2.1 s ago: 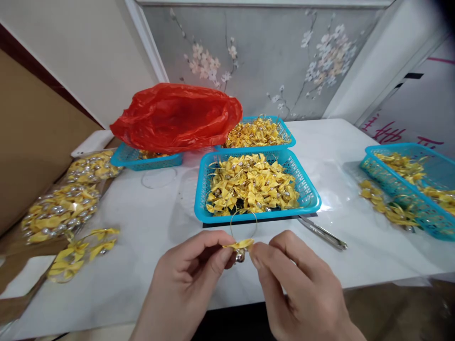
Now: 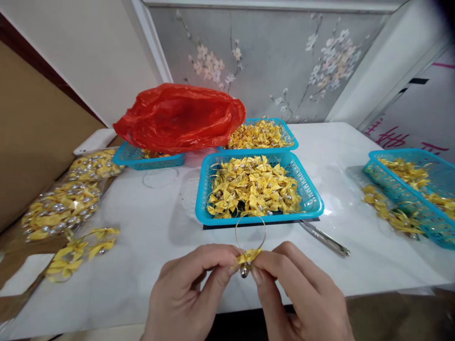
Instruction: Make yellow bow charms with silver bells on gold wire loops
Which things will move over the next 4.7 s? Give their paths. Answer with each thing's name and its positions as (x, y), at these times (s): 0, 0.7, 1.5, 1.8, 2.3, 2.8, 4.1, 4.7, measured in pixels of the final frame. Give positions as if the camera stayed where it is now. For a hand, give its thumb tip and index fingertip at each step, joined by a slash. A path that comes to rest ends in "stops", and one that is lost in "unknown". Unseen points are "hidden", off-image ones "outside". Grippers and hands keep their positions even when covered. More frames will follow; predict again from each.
yellow bow charm with silver bell and gold loop: (247, 258) (246, 261) (245, 253) (246, 266) (254, 282) (282, 251) (259, 283) (270, 303)
needle with yellow thread: hidden hidden hidden hidden (258, 229) (266, 220) (285, 233) (301, 235)
left hand: (232, 257)/(241, 264) (232, 261)/(243, 261) (231, 256)/(249, 257) (234, 264)/(253, 261) (250, 279)/(259, 289) (240, 256)/(246, 265) (251, 264)/(258, 281) (252, 292)/(271, 296)
right hand: (265, 268)/(249, 272) (266, 266)/(250, 273) (266, 262)/(255, 253) (262, 253)/(250, 255) (259, 202)/(266, 214) (273, 195)/(274, 201) (311, 176)/(311, 163) (320, 181)/(318, 171)

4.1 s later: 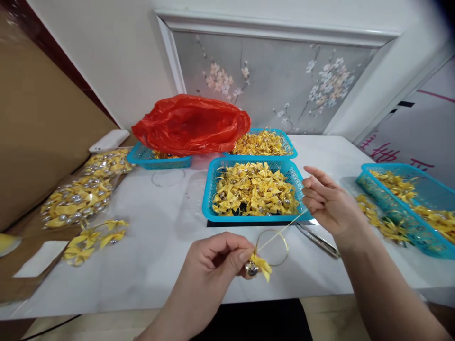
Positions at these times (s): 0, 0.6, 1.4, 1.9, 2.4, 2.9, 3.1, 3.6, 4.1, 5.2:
yellow bow charm with silver bell and gold loop: (259, 264) (268, 278) (279, 300) (279, 303) (276, 293) (249, 269) (248, 262) (232, 276) (222, 274) (259, 268)
needle with yellow thread: (283, 230) (297, 233) (302, 242) (306, 249) (310, 222) (282, 234) (267, 241) (265, 237) (298, 225) hidden
left hand: (253, 249)/(258, 262) (253, 269)/(269, 273) (279, 324)/(279, 298) (283, 335)/(277, 305) (283, 315)/(273, 264) (258, 279)/(251, 271) (257, 269)/(253, 274) (231, 275)/(237, 278) (220, 274)/(226, 277) (262, 274)/(257, 256)
right hand: (307, 180)/(307, 169) (315, 185)/(313, 176) (313, 184)/(307, 176) (316, 187)/(309, 182) (321, 195)/(314, 196) (264, 259)/(265, 277) (271, 233)/(268, 247) (295, 208)/(287, 212) (347, 198)/(346, 185) (268, 252)/(269, 264)

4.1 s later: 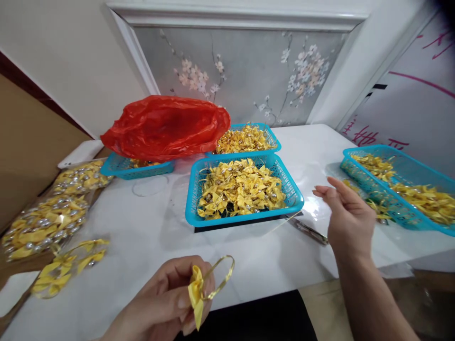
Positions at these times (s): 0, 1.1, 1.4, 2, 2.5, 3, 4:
yellow bow charm with silver bell and gold loop: (200, 292) (239, 279) (238, 273) (241, 278) (240, 272) (237, 279) (213, 273)
left hand: (194, 294)/(206, 293) (238, 289)/(238, 265) (231, 264)/(231, 259) (231, 284)/(233, 286) (231, 276)/(230, 282) (224, 267)/(232, 276) (225, 278)/(219, 258)
right hand: (329, 189)/(328, 176) (247, 261)/(251, 272) (249, 260)/(243, 259) (249, 268)/(248, 259) (234, 289)/(231, 283) (257, 251)/(243, 241) (225, 260)/(219, 285)

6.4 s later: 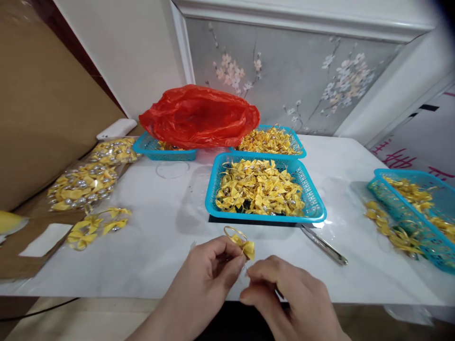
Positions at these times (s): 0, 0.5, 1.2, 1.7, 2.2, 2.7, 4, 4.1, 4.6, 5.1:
yellow bow charm with silver bell and gold loop: (243, 245) (242, 249) (238, 246) (237, 248) (233, 244) (241, 249) (261, 247) (258, 242) (256, 265) (252, 259)
needle with yellow thread: (246, 271) hidden hidden hidden (252, 240) (263, 240) (282, 232) (281, 231) (275, 235) (286, 237)
left hand: (250, 256)/(246, 269) (248, 264)/(246, 278) (241, 254)/(238, 272) (241, 247)/(240, 266) (227, 240)/(227, 260) (232, 237)/(228, 257) (233, 240)/(233, 266) (219, 224)/(220, 238) (267, 284)/(265, 258) (256, 248)/(263, 264)
right hand: (247, 283)/(243, 287) (265, 259)/(247, 254) (254, 260)/(239, 251) (252, 261)/(232, 251) (264, 242)/(263, 249) (270, 230)/(273, 231) (290, 221)/(288, 225) (290, 221)/(288, 226) (282, 218)/(279, 222) (279, 220)/(276, 226)

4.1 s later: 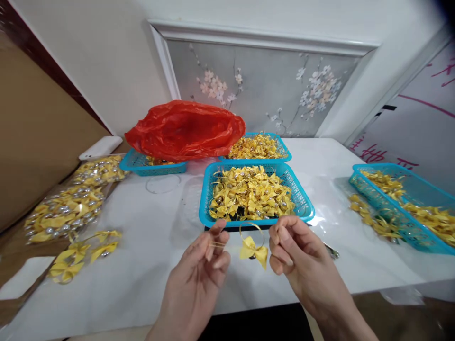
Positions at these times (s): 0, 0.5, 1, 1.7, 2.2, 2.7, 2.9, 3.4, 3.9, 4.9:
yellow bow charm with silver bell and gold loop: (254, 250) (254, 273) (250, 267) (234, 267) (224, 260) (240, 271) (244, 269) (238, 261) (230, 260) (232, 265)
metal thread snips: (333, 252) (333, 252) (333, 252) (333, 252) (333, 252) (333, 252) (333, 252) (333, 252) (317, 236) (268, 266)
needle with yellow thread: (272, 237) (267, 241) (278, 241) (290, 241) (311, 250) (327, 257) (303, 259) (277, 253) (277, 253) hidden
left hand: (214, 236)/(217, 250) (266, 290)/(262, 265) (253, 256)/(261, 271) (231, 254)/(241, 264) (219, 249)/(229, 258) (240, 272)/(225, 235) (240, 275)/(239, 254) (241, 267)/(246, 258) (238, 266)/(233, 255) (243, 276)/(236, 259)
right hand: (280, 226)/(280, 230) (273, 224)/(271, 228) (271, 226)/(269, 232) (305, 236)/(306, 253) unknown

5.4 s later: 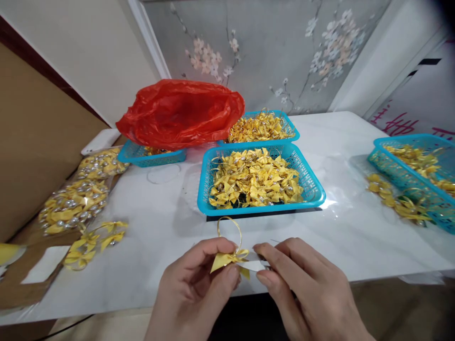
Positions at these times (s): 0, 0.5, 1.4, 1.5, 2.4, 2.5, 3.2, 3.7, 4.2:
yellow bow charm with silver bell and gold loop: (231, 259) (232, 260) (226, 256) (223, 250) (232, 271) (233, 269) (224, 270) (190, 289) (98, 333)
metal thread snips: (257, 265) (256, 263) (277, 236) (284, 231) (295, 231) stops
left hand: (246, 267)/(233, 250) (247, 266)/(236, 250) (229, 255)/(226, 249) (221, 251)/(208, 228) (221, 274)/(224, 256) (213, 261)/(210, 239) (222, 264)/(215, 244) (192, 287)/(189, 256) (89, 330)/(100, 294)
right hand: (266, 272)/(255, 251) (263, 271)/(252, 250) (283, 242)/(275, 226) (281, 236)/(277, 222) (238, 259)/(236, 265) (240, 255)/(239, 265) (231, 272)/(226, 240) (198, 286)/(196, 250) (83, 313)/(108, 290)

